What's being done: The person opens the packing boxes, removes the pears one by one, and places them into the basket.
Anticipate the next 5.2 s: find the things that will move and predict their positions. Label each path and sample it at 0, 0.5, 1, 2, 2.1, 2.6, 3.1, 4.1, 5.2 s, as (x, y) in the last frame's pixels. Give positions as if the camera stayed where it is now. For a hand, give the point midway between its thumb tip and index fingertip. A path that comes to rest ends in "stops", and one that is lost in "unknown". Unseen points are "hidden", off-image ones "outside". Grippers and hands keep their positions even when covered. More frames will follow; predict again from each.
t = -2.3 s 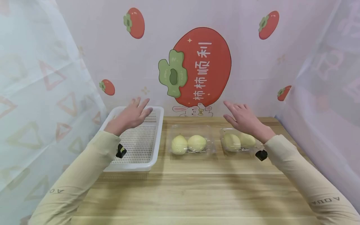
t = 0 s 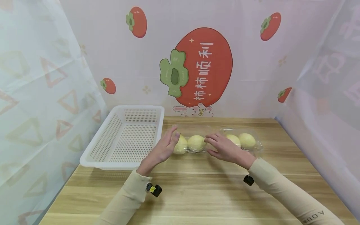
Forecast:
left hand: (175, 130) (178, 133) (179, 137) (174, 144) (174, 144) (172, 144) (170, 143) (170, 144) (168, 144)

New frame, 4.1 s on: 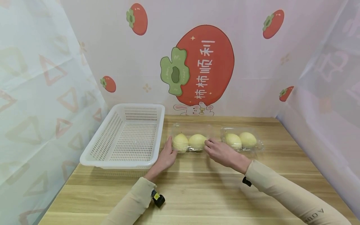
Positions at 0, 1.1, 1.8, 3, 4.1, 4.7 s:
right hand: (206, 150) (208, 148) (213, 140) (208, 110) (194, 130) (191, 144)

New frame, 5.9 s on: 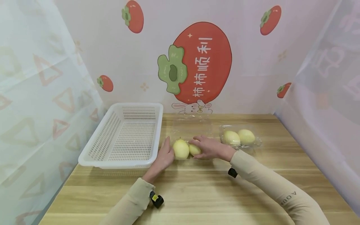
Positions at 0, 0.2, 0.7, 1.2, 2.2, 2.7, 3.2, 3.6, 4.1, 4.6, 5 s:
yellow pear: (196, 149) (196, 149) (197, 146) (199, 138) (196, 119) (188, 115) (175, 112) (164, 113) (153, 113) (143, 116) (137, 117)
left hand: (167, 142) (170, 142) (172, 139) (169, 129) (120, 119) (108, 122) (98, 131) (97, 132) (97, 134) (98, 134) (98, 131)
right hand: (188, 151) (188, 151) (189, 148) (191, 140) (187, 119) (177, 114) (166, 112) (155, 112) (144, 112) (134, 116) (128, 118)

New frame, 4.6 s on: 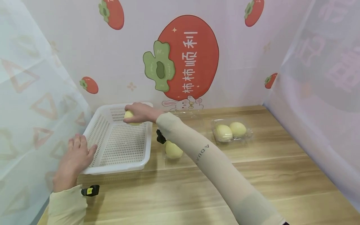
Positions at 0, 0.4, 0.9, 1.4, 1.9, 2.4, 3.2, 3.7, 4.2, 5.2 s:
yellow pear: (131, 117) (125, 118) (118, 124) (121, 133) (124, 135) stops
left hand: (85, 139) (84, 136) (85, 133) stops
right hand: (122, 118) (116, 120) (107, 126) (107, 134) (110, 133) (111, 122) (137, 117) (158, 126) (163, 136) (164, 144)

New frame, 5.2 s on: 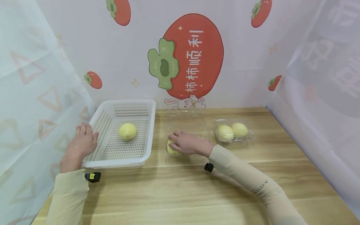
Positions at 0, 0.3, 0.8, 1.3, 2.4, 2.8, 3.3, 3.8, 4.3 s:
yellow pear: (173, 147) (173, 147) (172, 146) (172, 145) (167, 129) (156, 124) (142, 122) (125, 118) (116, 126)
right hand: (166, 142) (166, 143) (163, 144) (163, 145) (159, 127) (146, 120) (130, 118) (113, 114) (106, 125)

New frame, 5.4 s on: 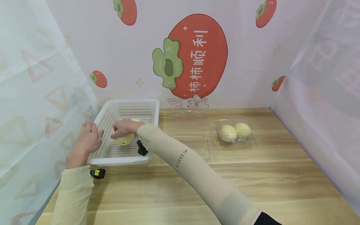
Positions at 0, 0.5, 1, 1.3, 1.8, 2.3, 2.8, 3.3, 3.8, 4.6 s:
right hand: (111, 137) (116, 141) (115, 132) (117, 126) (121, 124) (137, 123) (168, 119) (194, 114) (215, 112) (237, 114)

